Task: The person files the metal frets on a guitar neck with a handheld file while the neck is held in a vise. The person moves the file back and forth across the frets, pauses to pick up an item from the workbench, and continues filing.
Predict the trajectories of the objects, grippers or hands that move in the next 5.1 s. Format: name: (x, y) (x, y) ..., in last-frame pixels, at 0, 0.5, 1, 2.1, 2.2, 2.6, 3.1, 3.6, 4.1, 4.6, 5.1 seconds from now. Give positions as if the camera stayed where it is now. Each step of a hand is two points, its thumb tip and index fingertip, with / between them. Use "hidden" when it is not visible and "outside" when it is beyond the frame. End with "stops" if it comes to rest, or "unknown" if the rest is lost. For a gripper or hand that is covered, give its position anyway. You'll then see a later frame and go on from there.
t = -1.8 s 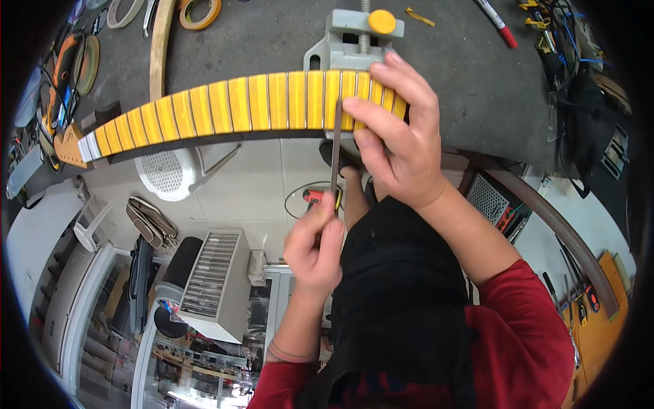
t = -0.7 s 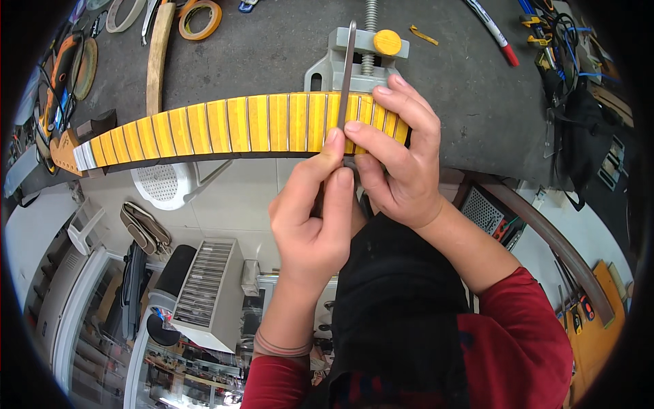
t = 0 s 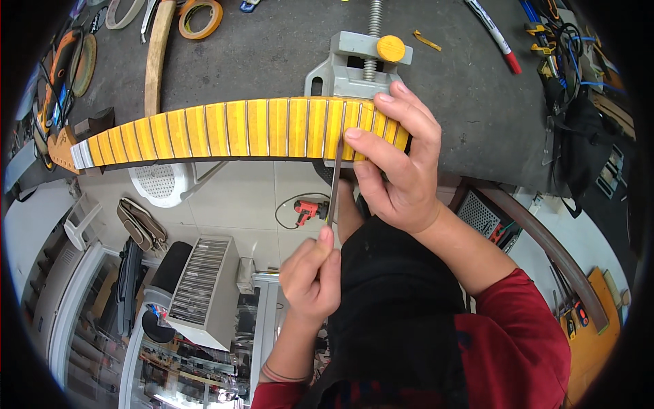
metal fret file: (334, 192) (343, 141) (345, 95) (346, 135) (344, 110) (346, 142) (345, 98) (348, 106) (341, 158) (335, 186) (324, 205)
left hand: (329, 247)/(327, 227) (336, 216)/(336, 189) (341, 181)/(339, 145) (338, 214)/(340, 182) (340, 200)/(341, 166) (340, 212)/(338, 185) (341, 198)/(335, 169) (338, 203)/(335, 180) (334, 220)/(334, 198) (335, 234)/(332, 216) (327, 254)/(321, 242)
right hand: (363, 154)/(351, 135) (366, 153)/(355, 134) (360, 153)/(345, 134) (360, 157)/(347, 137) (359, 156)/(346, 135) (368, 157)/(346, 143) (374, 154)/(344, 151) (379, 145)/(345, 150) (383, 141)/(347, 147) (386, 143)/(349, 147) (376, 141)/(347, 146)

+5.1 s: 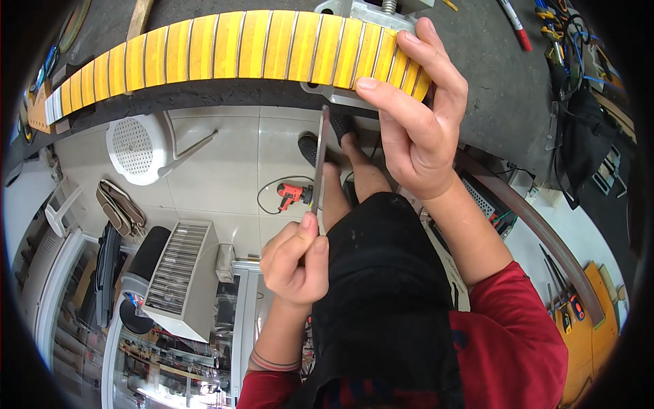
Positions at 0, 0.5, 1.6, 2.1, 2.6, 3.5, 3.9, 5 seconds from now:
metal fret file: (319, 169) (364, 38) (359, 68) (361, 31) (359, 57) (348, 116) (345, 138) (357, 27)
left hand: (320, 229)/(314, 212) (348, 146)/(340, 110) (343, 163)/(338, 129) (344, 147)/(342, 109) (344, 162)/(346, 130) (336, 188)/(338, 155) (337, 198)/(339, 167) (345, 137)/(346, 99)
right hand: (386, 91)/(358, 85) (385, 93)/(357, 84) (386, 91)/(360, 81) (384, 99)/(359, 77) (385, 106)/(361, 83) (382, 112)/(359, 88) (384, 104)/(363, 78) (380, 96)/(356, 70)

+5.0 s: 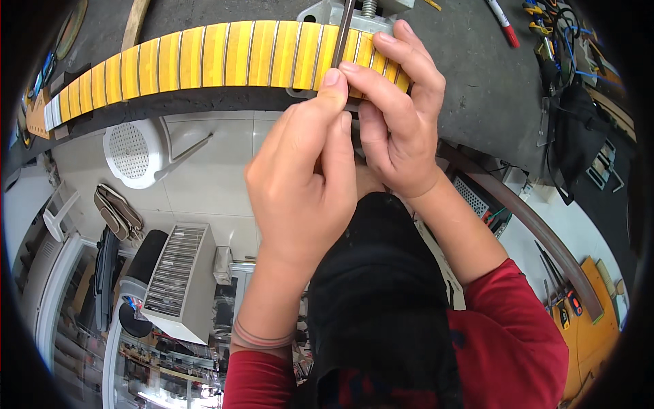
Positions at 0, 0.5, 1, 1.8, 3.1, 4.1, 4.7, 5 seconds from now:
metal fret file: (343, 33) (342, 81) (323, 155) (336, 101) (331, 142) (343, 48) (332, 126) (333, 134)
left hand: (334, 137)/(333, 102) (326, 176)/(326, 149) (317, 211)/(318, 191) (324, 178)/(333, 147) (320, 204)/(326, 177) (330, 150)/(337, 114) (326, 193)/(330, 164) (325, 202)/(328, 172)
right hand: (368, 98)/(341, 75) (379, 91)/(346, 72) (377, 93)/(347, 73) (372, 98)/(348, 75) (375, 107)/(347, 77) (373, 113)/(344, 79) stops

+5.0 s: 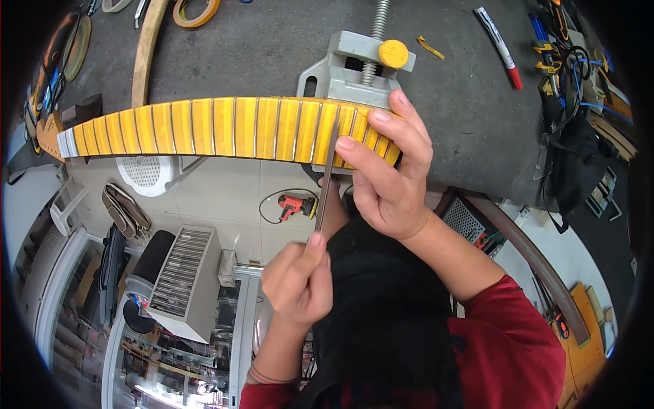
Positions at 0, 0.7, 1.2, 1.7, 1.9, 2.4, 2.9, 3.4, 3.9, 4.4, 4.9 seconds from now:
metal fret file: (326, 184) (337, 130) (325, 188) (326, 173) (336, 128) (325, 183) (322, 197) (332, 140) (337, 110) (327, 173) (322, 194)
left hand: (318, 242)/(320, 223) (320, 220)/(324, 197) (314, 240)/(320, 225) (316, 234)/(320, 216) (315, 212)/(323, 195) (316, 238)/(320, 221) (314, 239)/(321, 223) (318, 219)/(322, 200) (319, 201)/(326, 183) (311, 229)/(319, 215) (310, 239)/(314, 229)
right hand: (363, 165)/(335, 145) (365, 163)/(336, 144) (365, 164)/(337, 146) (364, 163)/(333, 144) (366, 160)/(335, 142) (367, 160)/(337, 143) (357, 159)/(334, 157) (360, 157)/(332, 156) (365, 156)/(332, 153) (366, 157)/(337, 158) (360, 157)/(332, 160)

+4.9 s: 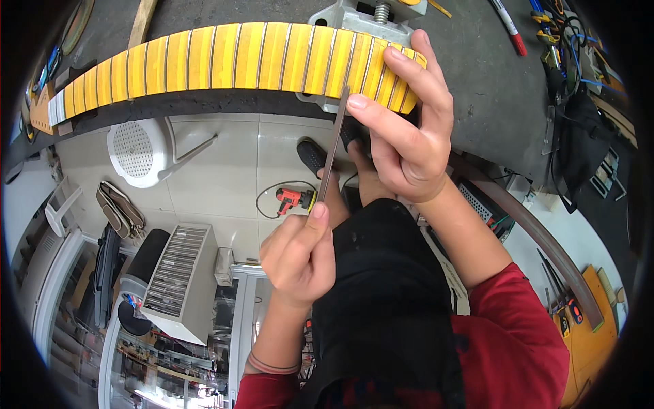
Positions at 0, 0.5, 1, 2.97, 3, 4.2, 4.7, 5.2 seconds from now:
metal fret file: (331, 154) (342, 104) (327, 165) (329, 155) (330, 154) (305, 132) (348, 71) (331, 146)
left hand: (317, 210)/(323, 194) (323, 190)/(330, 164) (309, 226)/(320, 211) (322, 200)/(328, 179) (322, 206)/(327, 186) (308, 224)/(288, 185) (336, 175)/(330, 140) (324, 207)/(322, 182)
right hand: (372, 114)/(345, 103) (372, 116)/(346, 104) (369, 115)/(345, 104) (378, 112)/(351, 100) (378, 112)/(350, 100) (374, 112)/(346, 103) (385, 105)/(349, 101) (386, 108)/(345, 102)

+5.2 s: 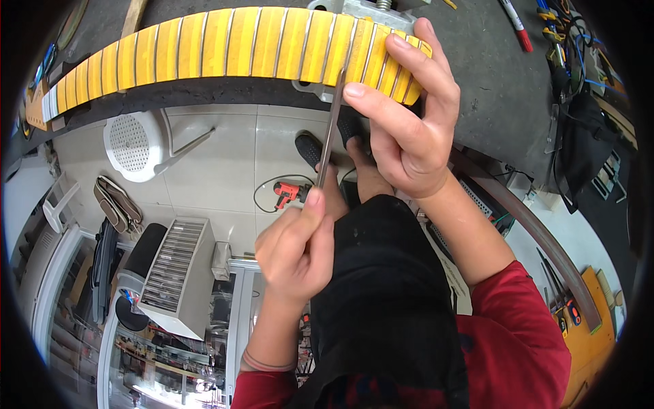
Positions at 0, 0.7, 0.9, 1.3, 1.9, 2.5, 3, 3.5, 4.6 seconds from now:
metal fret file: (329, 139) (327, 154) (337, 132) (322, 130) (323, 169) (352, 48) (342, 103) (332, 147) (350, 67)
left hand: (322, 203)/(320, 177) (316, 226)/(309, 204) (323, 213)/(317, 185) (305, 218)/(298, 183) (318, 218)/(319, 194) (337, 165)/(338, 125) (326, 194)/(327, 158) (321, 214)/(321, 180) (334, 174)/(329, 136)
right hand: (387, 100)/(345, 92) (381, 102)/(349, 90) (379, 104)/(350, 87) (381, 106)/(355, 88) (372, 116)/(345, 105) (368, 117)/(346, 99) (374, 115)/(348, 91) (376, 109)/(348, 88) (377, 92)/(356, 81)

